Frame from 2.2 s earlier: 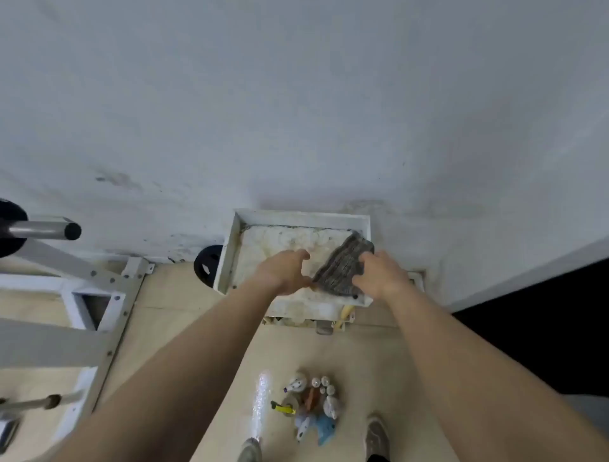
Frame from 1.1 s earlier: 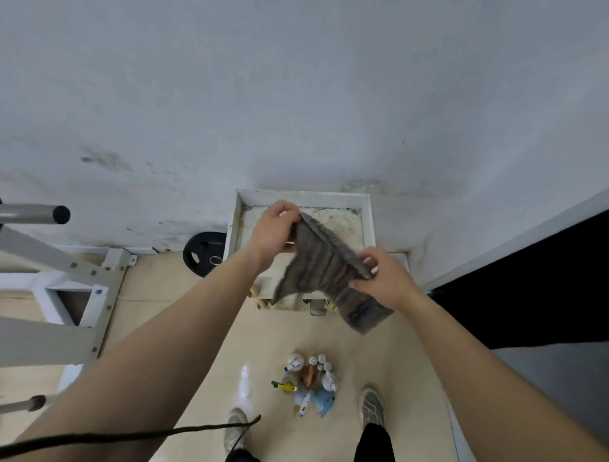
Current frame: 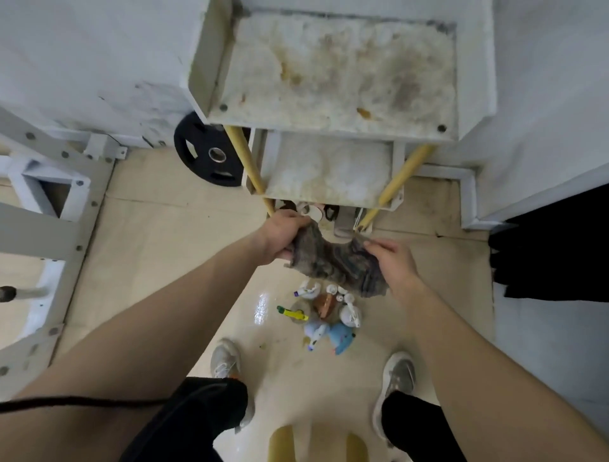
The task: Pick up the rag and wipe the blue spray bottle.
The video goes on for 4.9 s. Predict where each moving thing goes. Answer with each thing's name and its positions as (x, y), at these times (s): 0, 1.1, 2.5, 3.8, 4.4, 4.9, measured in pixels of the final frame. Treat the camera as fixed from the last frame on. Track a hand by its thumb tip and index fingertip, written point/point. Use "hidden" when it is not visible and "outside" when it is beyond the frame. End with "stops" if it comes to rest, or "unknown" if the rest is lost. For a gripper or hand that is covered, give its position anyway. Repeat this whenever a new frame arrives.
grey striped rag: (338, 261) (330, 321) (327, 335) (335, 336) (391, 340) (391, 346)
left hand: (310, 218)/(311, 227) (308, 295)/(307, 301) (309, 306)/(314, 305) (320, 335)/(323, 328) (350, 329)/(342, 324) (349, 348)/(343, 336)
right hand: (363, 244)/(360, 246) (360, 296)/(363, 293) (342, 318)/(342, 314) (348, 335)/(348, 332) (391, 340)/(392, 332) (399, 346)/(397, 339)

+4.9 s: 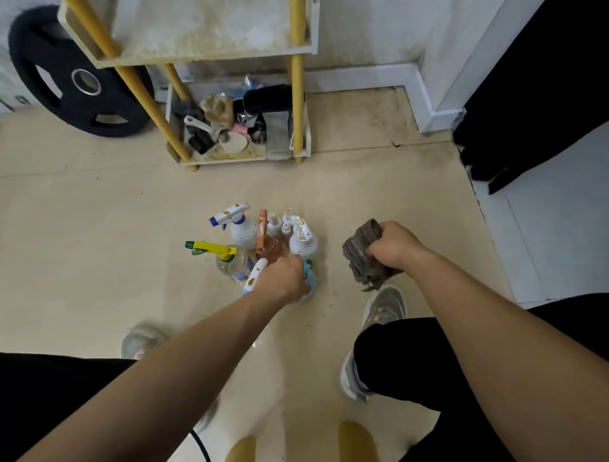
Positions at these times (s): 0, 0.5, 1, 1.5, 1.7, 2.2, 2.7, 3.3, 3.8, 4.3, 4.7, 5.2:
grey striped rag: (364, 255) (358, 250) (324, 198) (246, 109) (209, 74) (228, 91) (211, 46) (215, 41) (175, 63) (185, 71) (235, 97) (245, 90)
blue spray bottle with pink trim: (308, 281) (312, 285) (298, 256) (180, 174) (184, 167) (186, 164) (206, 172) (229, 160) (225, 170) (223, 167) (203, 149) (189, 144)
left hand: (307, 282)/(296, 269) (313, 273)/(310, 265) (293, 233)/(297, 224) (194, 108)/(193, 100) (177, 88)/(178, 76) (173, 79)/(177, 72) (198, 89)/(199, 87) (183, 83)/(210, 85) (154, 76)/(178, 102) (149, 80)/(182, 91) (153, 64)/(182, 59) (160, 38)/(204, 78)
right hand: (374, 249)/(369, 244) (365, 245)/(362, 240) (323, 191)/(319, 199) (250, 106)/(238, 103) (204, 70)/(183, 72) (222, 75)/(217, 92) (220, 31)/(197, 22) (217, 47)/(200, 54) (206, 112)/(180, 69) (214, 113)/(189, 76) (236, 70)/(208, 78) (246, 60)/(219, 60)

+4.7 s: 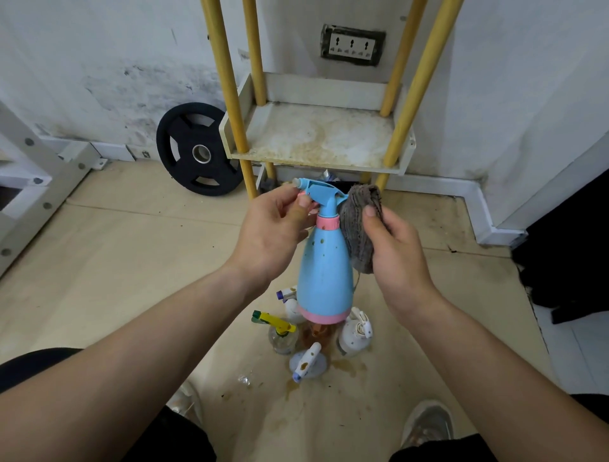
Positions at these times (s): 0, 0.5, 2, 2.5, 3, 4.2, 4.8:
grey striped rag: (360, 227) (367, 221) (323, 225) (313, 229) (334, 234) (357, 219) (356, 208)
blue spray bottle with pink trim: (325, 262) (325, 264) (313, 259) (300, 257) (312, 254) (328, 243) (329, 226)
left hand: (308, 196)/(327, 194) (329, 190)/(348, 218) (297, 182)/(315, 192) (279, 179)/(299, 191) (292, 186)/(310, 199) (327, 218)/(330, 229) (317, 222)/(325, 211)
right hand: (365, 207)/(344, 211) (374, 202)/(353, 197) (326, 252)/(317, 213) (318, 252)/(310, 220) (332, 241)/(325, 209) (353, 217)/(336, 205) (353, 224)/(344, 193)

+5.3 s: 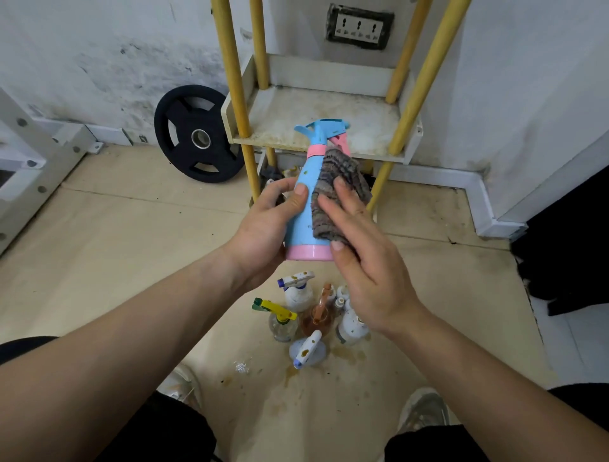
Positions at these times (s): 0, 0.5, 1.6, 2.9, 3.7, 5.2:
grey striped rag: (336, 191) (335, 198) (363, 191) (429, 199) (372, 177) (365, 204)
blue spray bottle with pink trim: (308, 198) (305, 192) (342, 218) (329, 248) (336, 251) (337, 232)
left hand: (312, 188)/(311, 185) (307, 192)/(305, 183) (342, 210)/(335, 195) (336, 217)/(348, 212) (348, 219)/(360, 205) (326, 234)/(347, 188)
right hand: (334, 236)/(324, 194) (325, 246)/(315, 207) (371, 213)/(357, 204) (463, 182)/(440, 186) (375, 206)/(368, 180) (363, 217)/(358, 186)

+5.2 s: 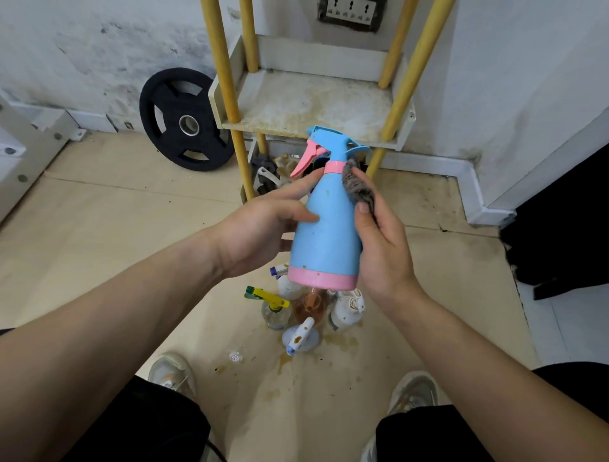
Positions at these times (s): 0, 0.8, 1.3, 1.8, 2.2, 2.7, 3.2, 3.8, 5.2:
grey striped rag: (357, 189) (358, 198) (345, 174) (333, 191) (342, 179) (340, 213) (337, 201) (340, 205) (344, 171)
blue spray bottle with pink trim: (328, 217) (326, 195) (322, 203) (303, 183) (316, 187) (299, 181) (302, 171) (303, 172) (308, 180)
left hand: (317, 219)/(338, 173) (323, 207)/(324, 166) (321, 209)/(319, 170) (295, 183)/(295, 161) (312, 191)/(306, 164) (309, 193)/(308, 198) (283, 182)/(293, 181) (330, 210)/(291, 183) (321, 206)/(321, 186)
right hand: (354, 202)/(349, 170) (351, 207)/(353, 168) (340, 211)/(336, 171) (328, 225)/(321, 184) (338, 211)/(332, 172) (340, 215)/(333, 185) (336, 223)/(338, 180) (333, 225)/(338, 178) (329, 213)/(320, 178)

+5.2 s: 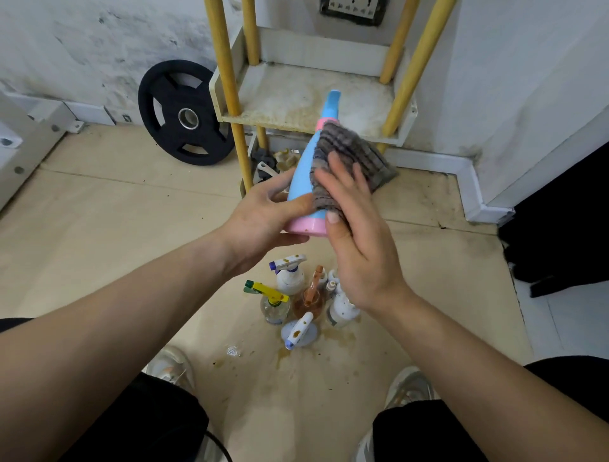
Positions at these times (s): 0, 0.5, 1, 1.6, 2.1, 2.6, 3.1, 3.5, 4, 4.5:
grey striped rag: (346, 164) (348, 208) (372, 190) (355, 172) (355, 168) (344, 188) (365, 195) (334, 184) (353, 207) (336, 184)
blue spray bottle with pink trim: (310, 173) (315, 160) (336, 176) (330, 179) (320, 197) (309, 165) (320, 171) (298, 161) (312, 167) (301, 155)
left hand: (323, 199)/(323, 180) (320, 179)/(316, 171) (333, 202)/(331, 176) (336, 238)/(327, 178) (332, 231)/(318, 184) (329, 188)/(308, 184) (321, 193)/(326, 185) (326, 178)/(308, 180) (307, 178)/(315, 189) (319, 174)/(291, 166)
right hand: (332, 206)/(322, 171) (346, 204)/(349, 162) (364, 183)/(361, 158) (347, 197)/(354, 155) (339, 198)/(329, 169) (344, 202)/(341, 162) (361, 187)/(352, 160) (329, 211)/(328, 166) (351, 198)/(352, 164) (328, 210)/(332, 164)

